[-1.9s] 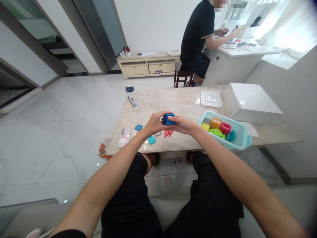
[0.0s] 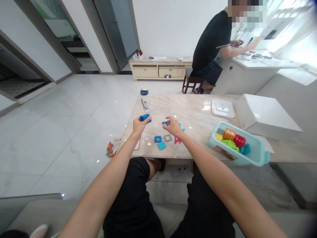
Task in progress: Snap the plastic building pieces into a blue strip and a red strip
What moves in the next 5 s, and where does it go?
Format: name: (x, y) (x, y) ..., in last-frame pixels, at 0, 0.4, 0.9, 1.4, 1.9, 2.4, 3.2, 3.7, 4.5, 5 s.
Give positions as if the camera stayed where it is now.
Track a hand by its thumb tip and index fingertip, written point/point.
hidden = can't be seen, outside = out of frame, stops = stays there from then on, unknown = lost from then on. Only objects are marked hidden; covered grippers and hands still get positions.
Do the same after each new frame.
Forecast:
stack of blue square building pieces: (145, 118) (179, 118) (188, 120) (189, 121) (190, 124) (189, 128) (153, 117) (151, 118) (153, 118) (181, 121)
blue square building piece: (165, 123) (187, 121) hidden hidden hidden hidden hidden hidden hidden hidden
blue square building piece: (158, 139) (158, 139) (158, 139) (158, 139) (158, 139) (158, 139) (158, 139) (159, 136) (161, 130) (187, 118)
left hand: (153, 116)/(148, 117) (187, 122)/(181, 116) (196, 125)/(191, 116) (197, 128)/(193, 118) (197, 132)/(194, 120) (195, 138)/(193, 123) (161, 119)/(155, 114) (158, 120)/(153, 115) (161, 120)/(155, 116) (188, 129)/(184, 118)
right hand: (163, 127)/(165, 120) (188, 118)/(187, 119) (193, 119)/(192, 120) (194, 118)/(191, 120) (192, 120)/(188, 123) (190, 128)/(184, 127) (159, 137)/(162, 133) (156, 138)/(158, 132) (160, 135)/(162, 129) (188, 119)/(187, 118)

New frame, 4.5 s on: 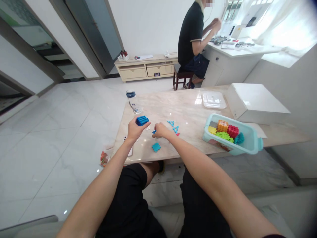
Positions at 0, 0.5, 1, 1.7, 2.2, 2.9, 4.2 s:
stack of blue square building pieces: (142, 121) (171, 121) (173, 119) (174, 123) (176, 124) (175, 125) (178, 124)
blue square building piece: (154, 132) (178, 117) hidden hidden hidden hidden hidden
left hand: (150, 122)/(144, 118) (179, 127)/(173, 117) (180, 126)/(175, 114) (180, 130)/(177, 117) (182, 131)/(179, 118) (181, 131)/(179, 119) (185, 130)/(182, 119)
right hand: (153, 137)/(154, 130) (178, 118)/(177, 116) (182, 121)/(178, 115) (175, 122)/(172, 122) (173, 125)/(170, 122) (173, 126)/(170, 123) (176, 125)/(174, 124)

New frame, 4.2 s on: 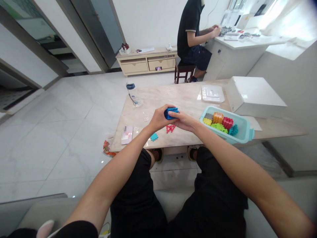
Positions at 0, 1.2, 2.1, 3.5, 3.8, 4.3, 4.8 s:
stack of blue square building pieces: (171, 113) (185, 121) (184, 122) (204, 112) (204, 113) (222, 107) (220, 107)
left hand: (178, 119)/(176, 109) (193, 117)/(192, 119) (194, 119)/(192, 121) (203, 115)/(197, 113) (203, 116)/(197, 112) (201, 126)/(194, 115) (184, 139)/(183, 133)
right hand: (169, 113)/(168, 113) (179, 128)/(179, 115) (178, 130)/(178, 116) (204, 112)/(199, 110) (206, 113)/(201, 113) (222, 106)/(223, 108) (220, 107)/(226, 106)

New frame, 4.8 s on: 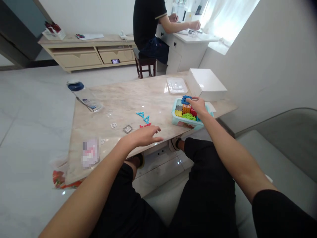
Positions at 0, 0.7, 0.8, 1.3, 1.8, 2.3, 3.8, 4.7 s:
stack of blue square building pieces: (187, 100) (182, 108) (181, 109) (180, 112) stops
teal square building piece: (127, 146) (127, 146) (127, 146) (127, 146) (127, 146) (130, 144) (120, 121) (145, 112)
gray square frame piece: (128, 129) (128, 129) (128, 129) (128, 129) (128, 129) (128, 129) (136, 115) (152, 115)
left hand: (163, 139)/(160, 133) (151, 144)/(151, 136) (151, 144)/(150, 136) (151, 143)/(150, 136) (130, 127)/(129, 127) (133, 148)/(129, 138) (125, 121)/(119, 119) (147, 117)/(141, 104)

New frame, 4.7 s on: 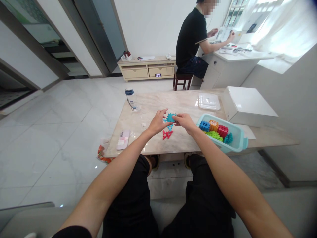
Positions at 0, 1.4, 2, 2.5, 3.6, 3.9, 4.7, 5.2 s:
teal square building piece: (170, 118) (168, 121) (174, 124) (226, 120) hidden hidden hidden hidden
left hand: (172, 123)/(169, 111) (173, 125)/(170, 117) (177, 130)/(174, 123) (194, 119)/(192, 111) (154, 124)/(154, 122) (151, 127)/(151, 126) (151, 127)/(152, 127) (168, 132)/(168, 129)
right hand: (171, 117)/(172, 119) (168, 118)/(167, 122) (173, 124)/(174, 125) (226, 120)/(226, 121) (170, 131)/(171, 127) (160, 133)/(168, 128) unknown

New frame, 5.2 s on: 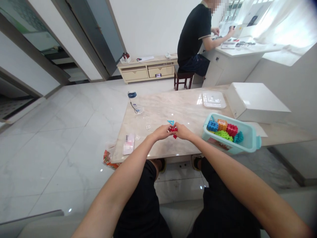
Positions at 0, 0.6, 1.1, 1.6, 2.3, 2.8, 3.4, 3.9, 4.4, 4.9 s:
red triangular building pieces: (173, 131) (184, 124) (185, 122) (183, 119) (184, 122) (186, 126) (185, 129) (184, 125) stops
left hand: (175, 133)/(174, 130) (189, 131)/(185, 124) (188, 127)/(186, 123) (182, 123)/(186, 122) (183, 124)/(183, 125) (186, 126)/(184, 131) (185, 127)/(184, 132) (180, 124)/(181, 127) (183, 122)/(185, 125) (185, 123)/(186, 127)
right hand: (174, 133)/(174, 128) (184, 125)/(184, 126) (185, 123)/(183, 124) (182, 120)/(182, 120) (184, 127)/(183, 116) (185, 128)/(184, 125) (185, 132)/(182, 128) (188, 128)/(186, 125) (187, 121)/(187, 121) (187, 122)/(188, 122)

